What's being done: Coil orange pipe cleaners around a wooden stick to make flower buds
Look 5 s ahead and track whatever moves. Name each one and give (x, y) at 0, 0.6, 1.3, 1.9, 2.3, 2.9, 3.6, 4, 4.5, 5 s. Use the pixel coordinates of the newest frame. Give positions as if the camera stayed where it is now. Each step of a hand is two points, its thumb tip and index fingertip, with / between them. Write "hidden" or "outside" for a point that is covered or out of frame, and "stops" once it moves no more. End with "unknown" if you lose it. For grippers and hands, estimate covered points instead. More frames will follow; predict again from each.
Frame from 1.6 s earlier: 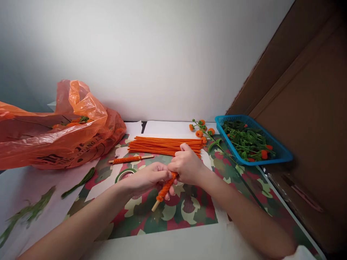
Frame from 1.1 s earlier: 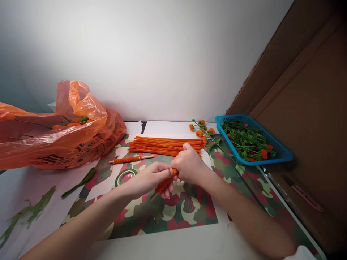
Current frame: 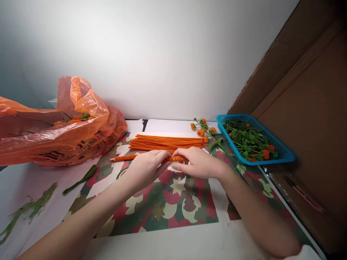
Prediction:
coiled orange pipe cleaner: (175, 159) (170, 163) (172, 161) (170, 163) (172, 164) (172, 170) (173, 176) (175, 174) stops
left hand: (170, 163)/(167, 164) (169, 163)/(158, 170) (170, 162)/(166, 164) (171, 163)/(162, 173) (174, 165)/(167, 175) (168, 173)/(168, 181) (166, 181)/(165, 187) (175, 175)/(173, 183) stops
right hand: (175, 165)/(177, 165) (171, 164)/(179, 169) (176, 160)/(181, 172) (176, 163)/(184, 171) (177, 167)/(185, 173) (177, 170)/(188, 176) (179, 175)/(188, 182) (179, 173)/(191, 179) stops

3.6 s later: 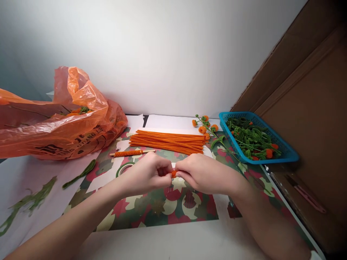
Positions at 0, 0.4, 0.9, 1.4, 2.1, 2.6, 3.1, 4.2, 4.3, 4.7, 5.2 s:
coiled orange pipe cleaner: (173, 173) (176, 171) (176, 170) (175, 170) (174, 165) (173, 163) (173, 161) (171, 174) (164, 170) (165, 178) (162, 172)
wooden stick: hidden hidden hidden hidden hidden hidden hidden hidden (163, 168) (163, 175) (161, 169)
left hand: (166, 178)/(165, 184) (176, 172)/(174, 180) (176, 172)/(172, 180) (176, 172)/(173, 178) (177, 165)/(172, 175) (175, 166)/(167, 167) (170, 162)/(163, 169) (166, 171)/(164, 170) (154, 164)/(166, 153) (168, 181)/(175, 178) (168, 178)/(172, 177)
right hand: (180, 172)/(189, 179) (180, 170)/(192, 177) (180, 170)/(191, 177) (181, 169)/(194, 176) (180, 166)/(188, 172) (177, 161)/(183, 172) (177, 163)/(181, 172) (171, 177)/(175, 183) (169, 180)/(172, 189) (164, 175)/(163, 189) (163, 175)/(162, 187)

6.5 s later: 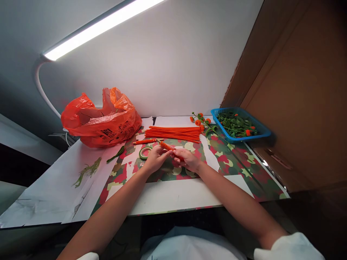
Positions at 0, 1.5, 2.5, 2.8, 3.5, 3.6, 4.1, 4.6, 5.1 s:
coiled orange pipe cleaner: (168, 148) (172, 156) (172, 158) (172, 152) (168, 149) (167, 148) (172, 150) (170, 148) (174, 150)
wooden stick: (166, 147) (170, 153) (171, 155) (171, 151) (168, 149) (167, 148) (171, 148) stops
left hand: (174, 152)/(175, 150) (168, 148)/(170, 146) (170, 149)/(171, 152) (170, 150)/(172, 148) (172, 151)/(170, 151) (172, 151)/(170, 151) (166, 144)/(170, 141) (166, 142)/(164, 146) (170, 149)/(167, 152)
right hand: (173, 150)/(173, 157) (172, 154)/(168, 156) (171, 157)/(169, 160) (173, 153)/(172, 159) (171, 150)/(171, 160) (170, 152)/(171, 160) (173, 152)/(173, 157) (173, 148)/(174, 156) (180, 150)/(179, 149)

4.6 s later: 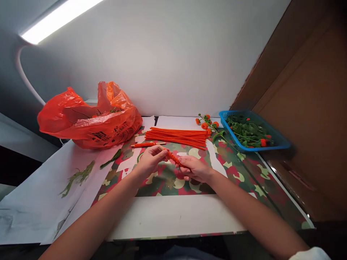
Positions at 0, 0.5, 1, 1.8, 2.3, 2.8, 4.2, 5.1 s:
coiled orange pipe cleaner: (173, 158) (177, 159) (178, 158) (184, 164) (178, 166) (168, 151) (174, 164) (173, 161)
wooden stick: (172, 157) (174, 158) (180, 157) (186, 163) (181, 164) (195, 153) (195, 155) (192, 155)
left hand: (169, 151)/(166, 154) (173, 158)/(169, 161) (173, 162)/(174, 158) (178, 165)/(177, 175) (178, 167)/(175, 172) (169, 153)/(165, 163) (173, 163)/(169, 172) (172, 159)/(169, 169)
right hand: (177, 157)/(177, 167) (184, 159)/(183, 158) (188, 154)/(188, 156) (184, 164)/(183, 161) (183, 162)/(194, 170) (213, 153)/(212, 160) (214, 143)/(215, 152) (211, 146)/(210, 154)

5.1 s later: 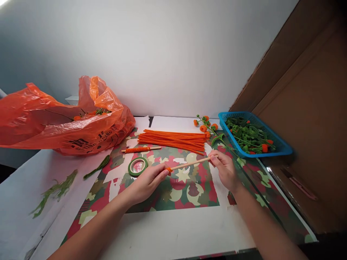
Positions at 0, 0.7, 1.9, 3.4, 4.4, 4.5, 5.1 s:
coiled orange pipe cleaner: (169, 170) (169, 164) (167, 121) (165, 131) (166, 136) (166, 136) (166, 143)
wooden stick: (190, 164) (187, 163) (171, 148) (171, 152) (171, 155) stops
left hand: (168, 169)/(164, 180) (168, 165)/(163, 170) (166, 117)/(172, 123) (163, 118)/(167, 123) (159, 119)/(163, 127) (159, 120)/(164, 128) (160, 119)/(162, 126)
right hand: (212, 155)/(210, 163) (203, 157)/(202, 169) (174, 155)/(168, 164) (174, 158)/(167, 165) (173, 158)/(168, 165) (174, 158)/(167, 165) (171, 160)/(167, 165)

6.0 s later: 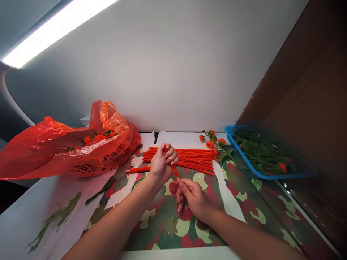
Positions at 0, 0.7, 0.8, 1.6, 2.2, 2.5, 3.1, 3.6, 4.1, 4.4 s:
coiled orange pipe cleaner: (173, 168) (175, 161) (175, 161) (186, 159) (196, 168) (196, 170) (195, 164) (200, 168) (200, 171) (198, 172)
wooden stick: (177, 178) (178, 173) (178, 173) (188, 160) hidden hidden hidden hidden hidden hidden
left hand: (167, 142)/(167, 149) (171, 142)/(171, 145) (171, 143)/(172, 145) (173, 158)/(170, 159) (192, 172)/(193, 170) (197, 172)/(195, 168) (194, 167)/(187, 171) (198, 167)/(187, 177) (197, 171)/(188, 178) (197, 173)/(187, 180)
right hand: (179, 182)/(173, 189) (180, 181)/(173, 186) (180, 181)/(173, 186) (200, 159)/(209, 170) (204, 168)/(211, 178) (201, 171)/(207, 180) (199, 164)/(202, 175) (202, 169)/(209, 177) (201, 170)/(199, 179) (200, 174)/(205, 184)

